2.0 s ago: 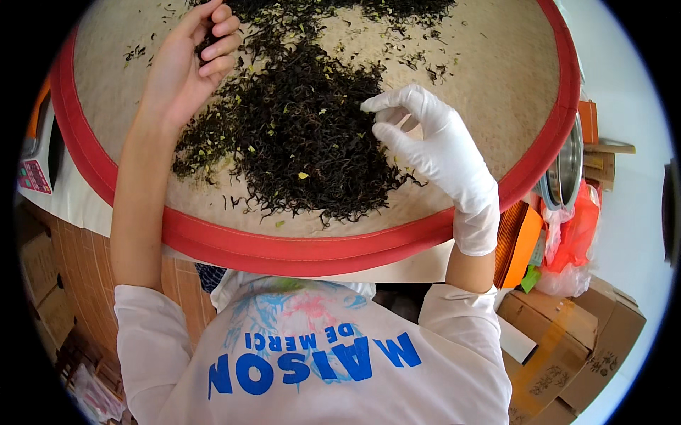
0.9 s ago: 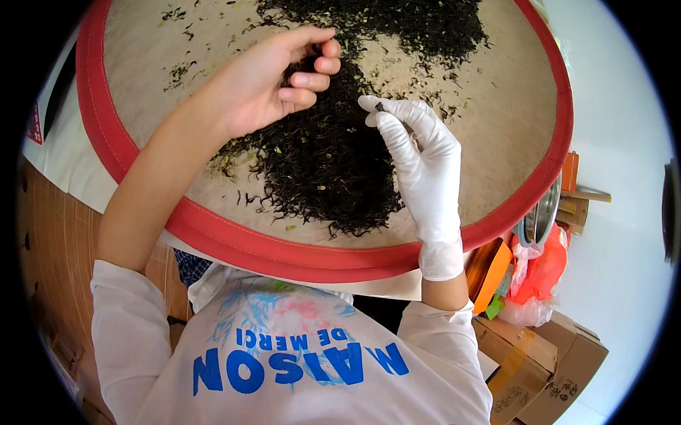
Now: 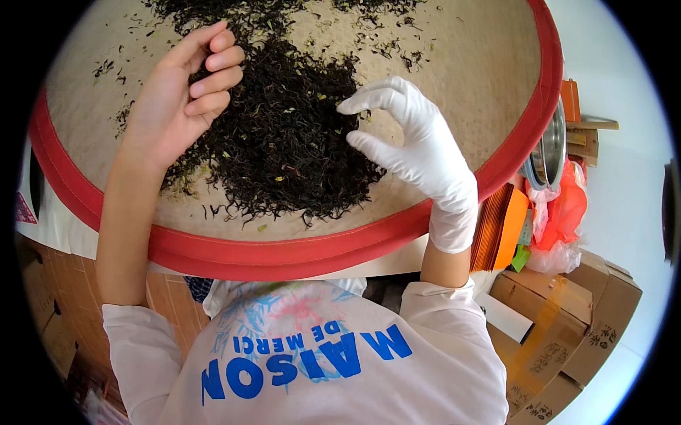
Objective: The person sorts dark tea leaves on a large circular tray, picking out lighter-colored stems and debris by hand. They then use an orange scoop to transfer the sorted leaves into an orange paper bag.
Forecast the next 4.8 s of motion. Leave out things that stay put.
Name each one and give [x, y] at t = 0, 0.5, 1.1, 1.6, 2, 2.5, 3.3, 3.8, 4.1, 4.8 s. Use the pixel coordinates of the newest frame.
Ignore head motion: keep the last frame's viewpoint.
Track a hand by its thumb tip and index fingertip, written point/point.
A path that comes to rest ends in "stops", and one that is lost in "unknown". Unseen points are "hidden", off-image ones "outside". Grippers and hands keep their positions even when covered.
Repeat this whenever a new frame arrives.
small bunch of dark tea stems: [200, 72] [202, 73] [248, 101] [247, 110] [246, 117] [245, 102] [177, 56] hidden hidden hidden
heap of sorted dark tea leaves: [287, 138] [287, 138] [287, 138] [287, 138] [287, 138] [287, 138] [287, 138] [262, 133] [265, 135] [267, 139]
left hand: [220, 27]/[212, 49] [218, 28]/[211, 50] [275, 64]/[275, 97] [304, 95]/[303, 118] [287, 83]/[283, 109] [272, 68]/[258, 96] [199, 16]/[232, 4] unknown
right hand: [356, 135]/[350, 110] [326, 145]/[329, 131] [347, 102]/[339, 98] [323, 113]/[324, 96] [380, 78]/[374, 72] [395, 76]/[384, 71] [372, 89]/[354, 62] [331, 193]/[341, 121] [333, 174]/[340, 121] [339, 122]/[328, 122]

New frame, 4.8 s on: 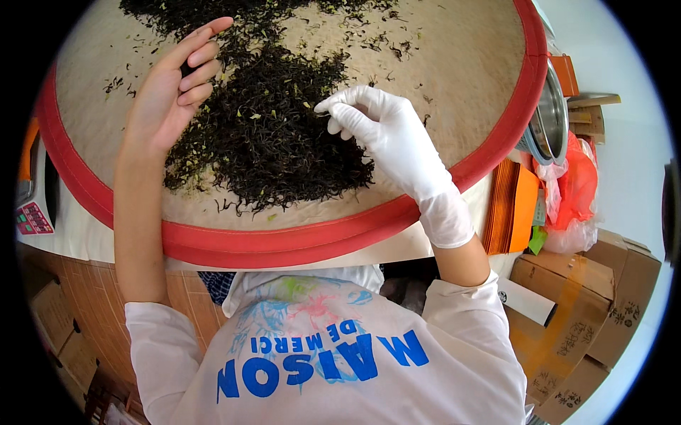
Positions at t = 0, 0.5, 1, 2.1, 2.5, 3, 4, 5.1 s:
small bunch of dark tea stems: hidden [185, 71] [176, 67] [175, 55] [165, 56] hidden hidden [169, 56]
heap of sorted dark tea leaves: [271, 133] [276, 132] [243, 143] [237, 157] [246, 147] [246, 143] [244, 160] [241, 146]
right hand: [335, 110]/[326, 112] [350, 128]/[356, 125] [322, 58]/[284, 53] [288, 129]/[241, 120] [242, 116]/[234, 82] [281, 59]/[267, 48] [225, 163]/[212, 157] [248, 78]/[228, 76]

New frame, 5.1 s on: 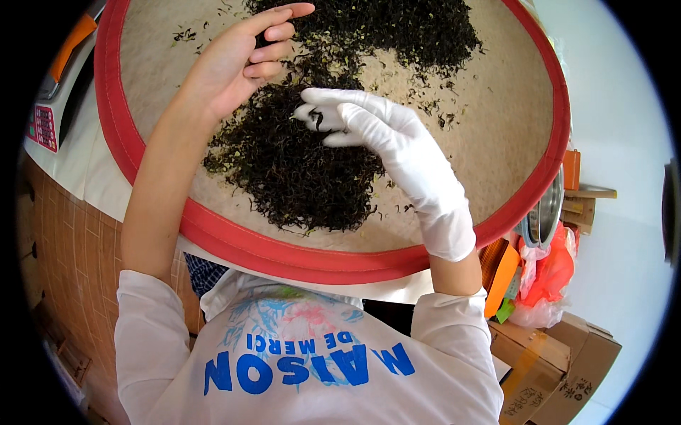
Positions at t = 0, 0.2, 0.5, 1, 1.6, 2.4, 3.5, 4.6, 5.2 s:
small bunch of dark tea stems: [262, 39] [264, 39] [255, 38] [250, 30] [256, 33] [254, 40] [261, 37] [316, 100] [289, 30]
heap of sorted dark tea leaves: [301, 159] [307, 153] [307, 153] [305, 149] [304, 162] [304, 162] [304, 162] [304, 162] [266, 178]
left hand: [281, 13]/[306, 12] [282, 13]/[306, 12] [277, 11]/[299, 10] [279, 5]/[296, 1] [278, 9]/[295, 8] [276, 15]/[297, 14] [280, 13]/[300, 14] [348, 61]/[355, 88] [296, 7]/[310, 12]
right hand: [347, 107]/[321, 92] [392, 94]/[383, 79] [383, 108]/[362, 99] [369, 93]/[360, 95] [368, 121]/[346, 105] [383, 126]/[375, 109] [365, 128]/[346, 108] [342, 97]/[337, 81] [271, 168]/[269, 162]

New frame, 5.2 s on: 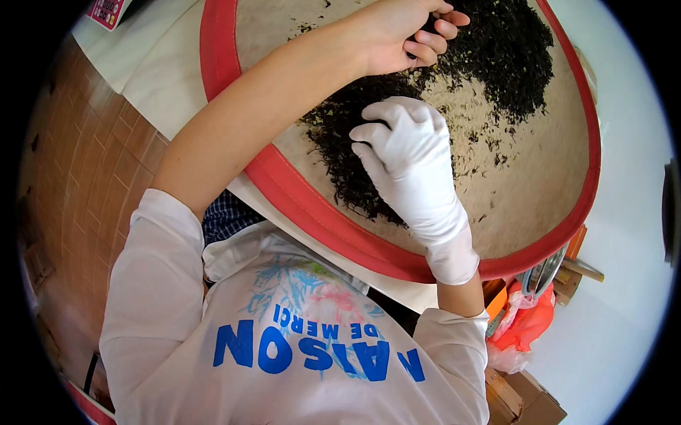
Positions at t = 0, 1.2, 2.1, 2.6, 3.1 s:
small bunch of dark tea stems: [428, 28] [403, 25] [579, 201] hidden hidden
heap of sorted dark tea leaves: [349, 149] [398, 133] stops
left hand: [442, 12]/[455, 24] [437, 7]/[424, 23] [589, 199]/[591, 208] [614, 242]/[599, 238] [571, 276]/[564, 262]
right hand: [364, 141]/[366, 135] [512, 239]/[523, 229] [436, 256]/[446, 250] [462, 233]/[462, 221] [572, 300]/[602, 261]

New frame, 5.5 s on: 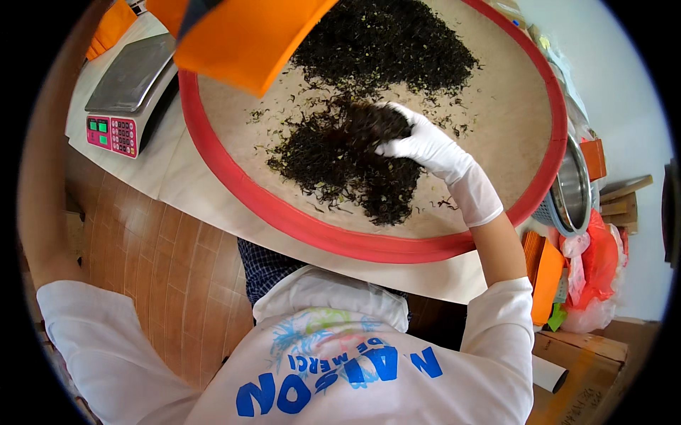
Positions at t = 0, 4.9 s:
heap of sorted dark tea leaves: [351, 154] [326, 157]
right hand: [381, 151]/[371, 117] [356, 122]/[341, 107]

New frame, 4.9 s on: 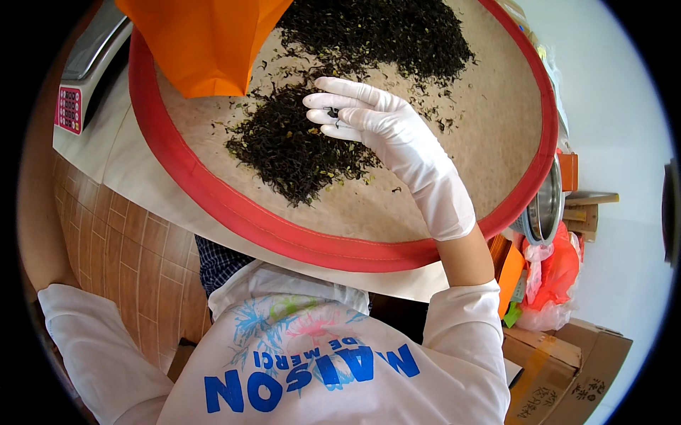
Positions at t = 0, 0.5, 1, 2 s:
orange paper bag: hidden hidden [197, 38] [283, 18]
heap of sorted dark tea leaves: [298, 143] [298, 143] [281, 132] outside
right hand: [342, 106]/[323, 83] [323, 150]/[341, 71] [274, 174]/[257, 106] unknown

